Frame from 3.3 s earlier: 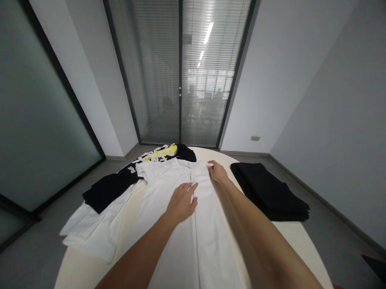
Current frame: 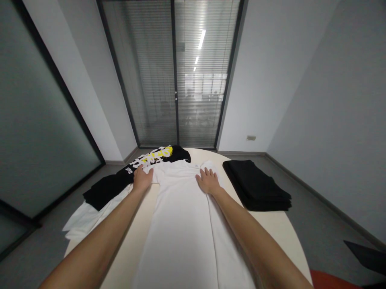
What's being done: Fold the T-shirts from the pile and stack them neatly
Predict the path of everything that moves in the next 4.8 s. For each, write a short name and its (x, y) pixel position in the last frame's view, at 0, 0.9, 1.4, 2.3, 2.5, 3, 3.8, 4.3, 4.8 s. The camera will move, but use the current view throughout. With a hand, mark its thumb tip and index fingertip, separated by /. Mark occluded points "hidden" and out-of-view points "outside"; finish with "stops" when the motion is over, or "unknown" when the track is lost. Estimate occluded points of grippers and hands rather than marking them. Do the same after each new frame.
left hand: (152, 169)/(144, 165) (147, 175)/(149, 171) (147, 177)/(149, 166) (175, 195)/(180, 195) (174, 197)/(179, 196) (164, 185)/(165, 177) (160, 182)/(164, 179) (159, 182)/(163, 177) (162, 181)/(164, 180)
right hand: (197, 175)/(201, 170) (187, 167)/(183, 164) (174, 172)/(175, 165) (167, 172)/(176, 166) (174, 171)/(176, 169) (176, 167)/(179, 166) (174, 162)/(175, 154) (177, 163)/(180, 162) (179, 169)/(179, 166)

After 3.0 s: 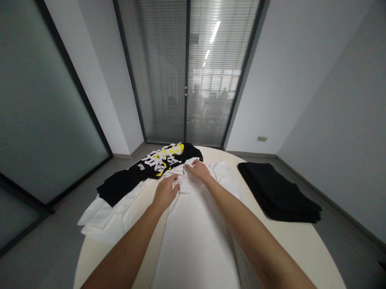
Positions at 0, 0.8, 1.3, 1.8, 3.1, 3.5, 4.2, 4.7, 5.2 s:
plain white T-shirt: (196, 221) (194, 221) (194, 222) (196, 224) (196, 226) (198, 224) (212, 226) (217, 230) (222, 237)
left hand: (177, 185)/(179, 176) (173, 181)/(177, 178) (172, 181)/(176, 175) (175, 180)/(177, 179) (182, 180)/(180, 176) (190, 188)/(183, 188) (206, 198)/(205, 199) (199, 235)/(210, 242) (196, 260)/(207, 272)
right hand: (189, 166)/(192, 165) (187, 161)/(188, 153) (190, 162)/(193, 161) (193, 168)/(193, 166) (184, 166)/(190, 165) (181, 176)/(190, 165) (206, 166)/(204, 164) (206, 174)/(209, 164) (209, 186)/(207, 174)

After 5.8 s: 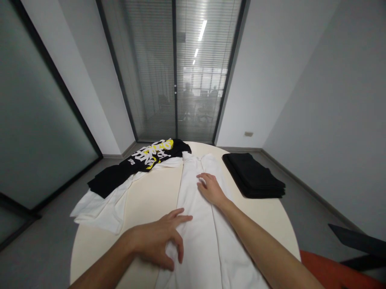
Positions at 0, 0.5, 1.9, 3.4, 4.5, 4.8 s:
left hand: (168, 271)/(179, 262) (197, 264)/(198, 264) outside outside outside outside
right hand: (200, 183)/(196, 177) (204, 181)/(197, 176) (204, 182)/(198, 177) (197, 185)/(197, 175) (201, 182)/(204, 182) (205, 178)/(206, 180)

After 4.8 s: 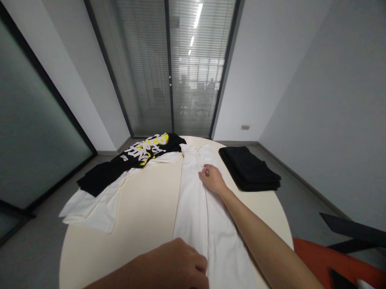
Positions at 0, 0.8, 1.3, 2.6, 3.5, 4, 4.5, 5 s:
plain white T-shirt: (203, 211) (205, 219) (204, 210) (201, 227) (198, 215) (200, 215) (198, 198) (198, 193)
left hand: outside outside (186, 281)/(193, 272) (183, 219)/(182, 223) (180, 202)/(181, 199) (185, 194)/(186, 197) (181, 170)/(179, 164) (179, 167)/(182, 161)
right hand: (200, 174)/(202, 175) (202, 215)/(199, 211) outside/(210, 269) (199, 229)/(204, 233) (195, 197)/(196, 201) (199, 188)/(202, 192) (198, 165)/(196, 159) (209, 156)/(206, 153)

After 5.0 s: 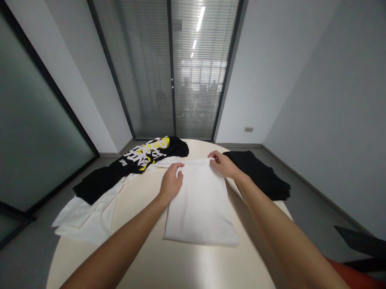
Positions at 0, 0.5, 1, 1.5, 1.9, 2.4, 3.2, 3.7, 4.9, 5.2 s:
plain white T-shirt: (200, 202) (199, 202) (198, 202) (200, 204) (200, 204) (199, 201) (200, 201) (201, 189) (200, 195) (200, 196)
left hand: (179, 173)/(183, 167) (182, 178)/(182, 166) (183, 171)/(183, 162) (195, 195)/(195, 180) (194, 192)/(197, 182) (177, 177)/(174, 173) (179, 175)/(177, 174) (181, 178)/(178, 175) (175, 184)/(181, 180) (182, 190)/(182, 188)
right hand: (212, 162)/(209, 158) (209, 172)/(211, 165) (210, 177)/(211, 168) (203, 182)/(201, 174) (199, 186)/(203, 174) (215, 178)/(218, 172) (217, 174)/(222, 173) (221, 176)/(224, 171) (223, 199)/(215, 193) (228, 200)/(223, 198)

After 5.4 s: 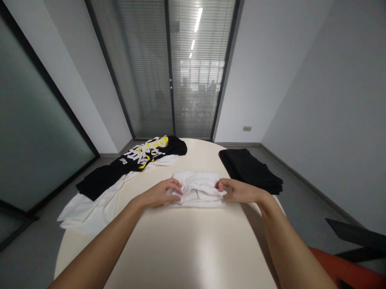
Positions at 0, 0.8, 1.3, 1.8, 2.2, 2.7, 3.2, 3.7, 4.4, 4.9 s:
left hand: (180, 201)/(181, 196) (174, 187)/(175, 185) (179, 198)/(184, 195) (184, 194)/(184, 195) (186, 195)/(187, 193) (186, 193)/(187, 195) (180, 200)/(187, 197) (182, 194)/(185, 193) (183, 205)/(182, 204) (186, 190)/(188, 181)
right hand: (227, 199)/(220, 193) (219, 188)/(210, 193) (211, 196)/(208, 197) (209, 187)/(202, 188) (209, 185)/(202, 183) (208, 195)/(207, 195) (209, 200)/(201, 193) (203, 203)/(203, 193) (205, 204)/(205, 202) (201, 187)/(199, 179)

